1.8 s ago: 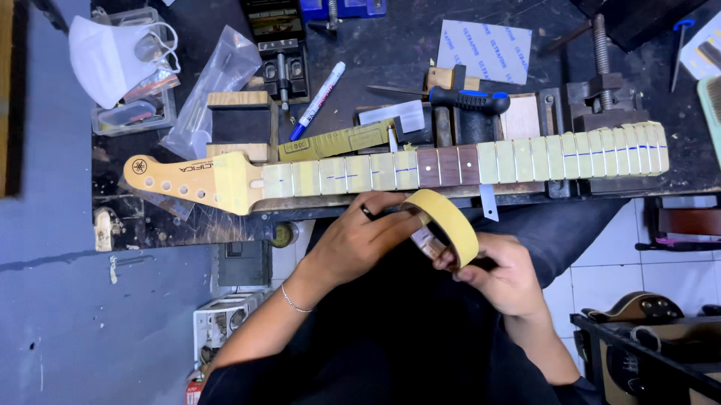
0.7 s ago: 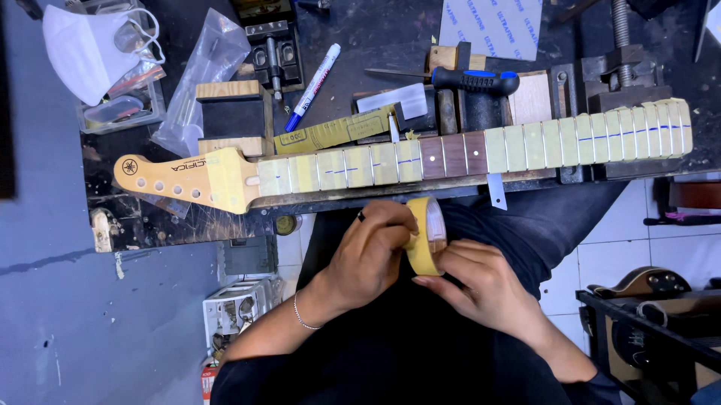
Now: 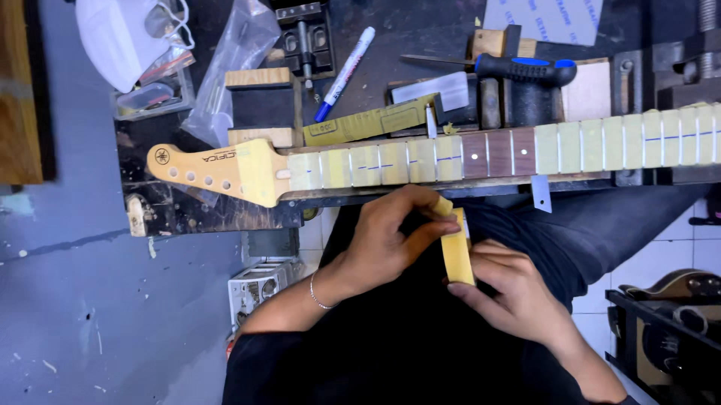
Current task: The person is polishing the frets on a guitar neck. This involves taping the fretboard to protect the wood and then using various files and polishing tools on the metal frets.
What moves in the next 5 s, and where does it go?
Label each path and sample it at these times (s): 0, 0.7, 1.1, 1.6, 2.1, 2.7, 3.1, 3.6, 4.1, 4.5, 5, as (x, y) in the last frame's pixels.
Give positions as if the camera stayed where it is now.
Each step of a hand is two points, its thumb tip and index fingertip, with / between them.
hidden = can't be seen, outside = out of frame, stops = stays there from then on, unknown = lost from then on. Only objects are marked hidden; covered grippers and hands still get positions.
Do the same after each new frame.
yellow masking tape roll: (456, 246) (482, 219) stops
left hand: (452, 224)/(438, 206) (486, 113)/(474, 98) (486, 117)/(471, 102) (487, 117)/(475, 103) (485, 119)/(475, 104) (486, 120)/(474, 101) (487, 120)/(476, 100) (488, 121)/(477, 99) (485, 123)/(472, 106) (485, 123)/(470, 107) (484, 123)/(476, 111)
right hand: (452, 284)/(460, 282) (482, 234)/(461, 262) (484, 234)/(463, 263) (484, 234)/(463, 262) (476, 234)/(459, 261) (481, 235)/(461, 264) (481, 235)/(464, 267) (482, 234)/(466, 270) (478, 235)/(460, 262) stops

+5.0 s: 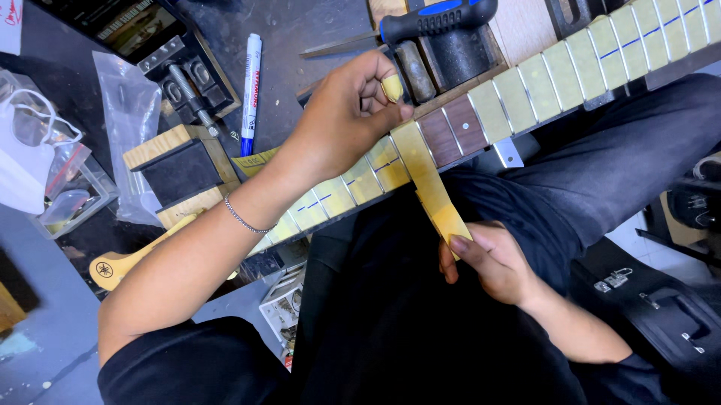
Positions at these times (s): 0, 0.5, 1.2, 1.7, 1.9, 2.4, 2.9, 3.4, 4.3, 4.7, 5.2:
yellow masking tape roll: (447, 220) (446, 220) (449, 230) (445, 237) (443, 239) (439, 243) (440, 251) (441, 254) (432, 297) (434, 299) (479, 278)
thin metal cutter blade: (508, 153) (508, 153) (508, 153) (508, 153) (504, 145) (538, 170) (444, 199) (434, 205) (476, 152) (490, 141) (493, 142)
left hand: (412, 109)/(396, 103) (414, 114)/(397, 102) (412, 115)/(405, 95) (419, 154)/(422, 122) (416, 156)/(414, 126) (403, 232)/(426, 230) (427, 237)/(436, 232) (427, 240)/(437, 233) (423, 284)/(436, 274) (431, 285)/(441, 279) (455, 265)/(449, 264)
right hand: (454, 238)/(445, 269) (449, 233)/(438, 257) (525, 238)/(491, 224) (533, 163)/(550, 113) (508, 157)/(527, 111) (556, 196)/(549, 173) (499, 173)/(455, 190) (493, 177)/(439, 202) (497, 166)/(475, 159) (495, 164)/(489, 136) (499, 287)/(495, 281)

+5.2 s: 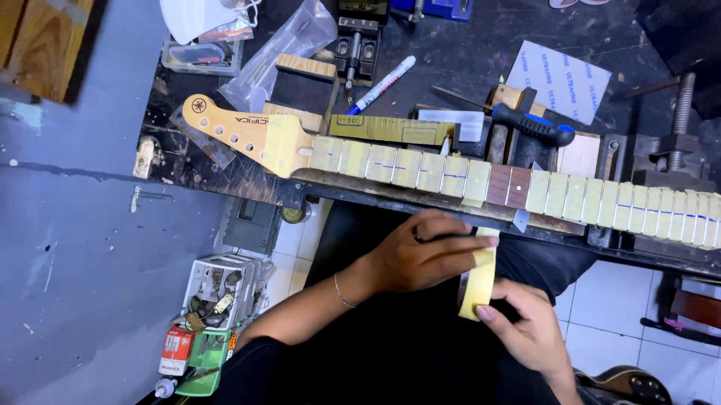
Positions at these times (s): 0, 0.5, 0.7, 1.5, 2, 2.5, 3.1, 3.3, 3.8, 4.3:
yellow masking tape roll: (477, 283) (500, 282) (490, 281) (478, 278) (480, 275) (482, 266) (469, 261) (485, 252) (504, 242) (504, 244)
left hand: (471, 258)/(475, 247) (473, 206)/(482, 156) (474, 209)/(474, 157) (476, 208)/(492, 151) (462, 201)/(495, 162) (488, 245)/(506, 216) (490, 201)/(490, 178) (513, 167)/(513, 149) (529, 152)/(528, 131) (528, 157)/(525, 138)
right hand: (481, 305)/(477, 303) (507, 310)/(501, 310) (492, 312)/(489, 313) (480, 305)/(473, 306) (483, 305)/(473, 299) (477, 298)/(466, 288) (472, 283)/(454, 291) (484, 275)/(460, 282) (518, 256)/(483, 273) (515, 260)/(480, 272)

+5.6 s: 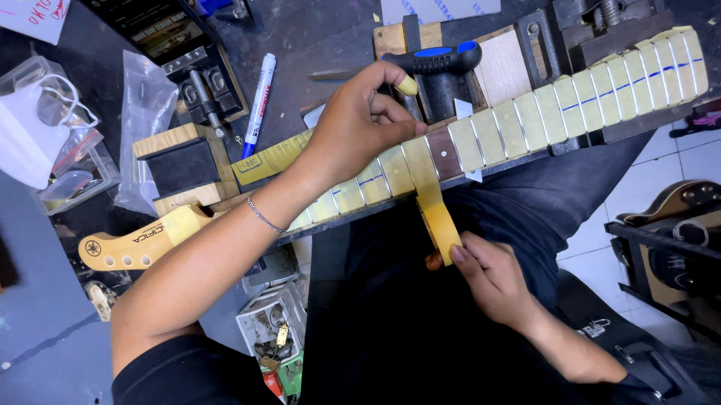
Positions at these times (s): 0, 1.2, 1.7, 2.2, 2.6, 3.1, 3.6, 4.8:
yellow masking tape roll: (440, 233) (444, 231) (452, 249) (446, 246) (444, 246) (443, 244) (444, 243) (430, 245)
left hand: (427, 128)/(408, 98) (410, 129)/(408, 89) (417, 125)/(406, 92) (419, 128)/(409, 101) (413, 131)/(413, 98) (416, 132)/(414, 98) (419, 130)/(414, 99) (421, 173)/(430, 113)
right hand: (454, 249)/(433, 261) (435, 247)/(428, 255) (444, 265)/(433, 289) (445, 262)/(431, 283) (442, 259)/(433, 287) (444, 257)/(433, 284) (446, 257)/(435, 282) (491, 222)/(471, 206)

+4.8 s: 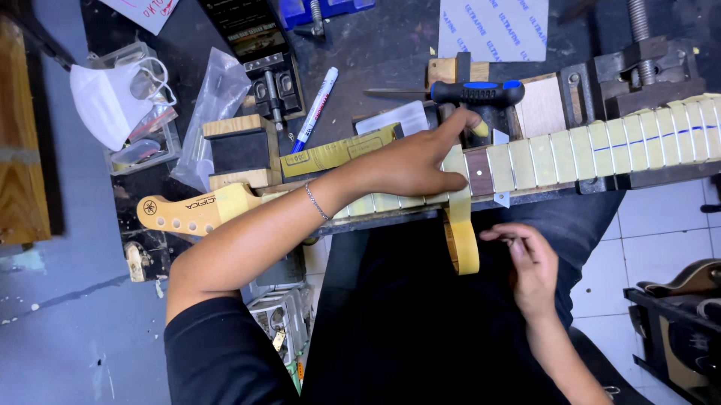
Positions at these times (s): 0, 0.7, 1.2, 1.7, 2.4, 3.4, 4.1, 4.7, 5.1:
yellow masking tape roll: (462, 245) (460, 251) (456, 259) (455, 260) (460, 252) (457, 273) (467, 284) (499, 264) (475, 276)
thin metal cutter blade: (501, 199) (504, 196) (535, 220) (612, 238) (478, 206) (461, 226) (522, 191) (530, 191) (530, 191)
left hand: (461, 182)/(477, 132) (467, 198)/(472, 131) (467, 169)/(477, 135) (442, 149)/(446, 120) (450, 245)/(456, 240) (450, 258)/(454, 257) (465, 278)/(466, 275) (456, 245)/(467, 210) (476, 238)/(477, 191)
right hand: (517, 244)/(498, 227) (506, 198)/(526, 177) (554, 244)/(556, 199) (605, 254)/(604, 246) (518, 206)/(503, 201) (507, 231)/(491, 225) (538, 186)/(548, 181) (477, 292)/(476, 285) (461, 307)/(460, 297)

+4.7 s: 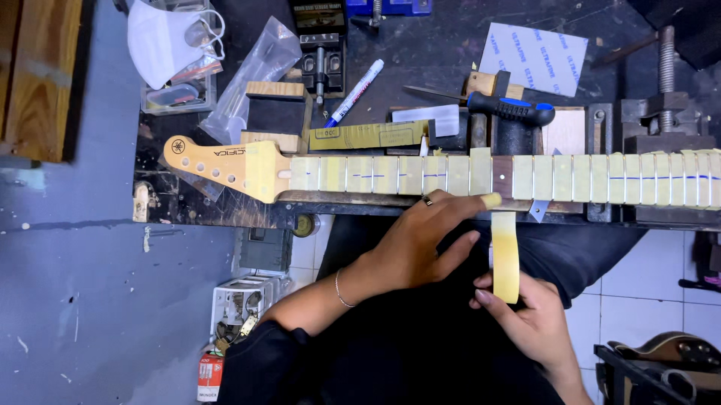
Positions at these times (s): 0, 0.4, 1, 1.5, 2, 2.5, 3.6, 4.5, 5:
yellow masking tape roll: (505, 268) (484, 270) (492, 248) (511, 237) (518, 232) (517, 237) (515, 239) (523, 244) (525, 244)
left hand: (473, 237)/(491, 204) (494, 233)/(502, 192) (512, 163)/(514, 143) (517, 139)/(507, 124) (526, 142)/(523, 121) (527, 146)/(524, 127) (530, 145)/(527, 121) (517, 155)/(531, 116) (520, 174)/(540, 115)
right hand: (478, 292)/(477, 286) (461, 301)/(462, 293) (488, 269)/(467, 286) (508, 259)/(482, 282) (514, 262)/(485, 284) (513, 262)/(484, 287) stops

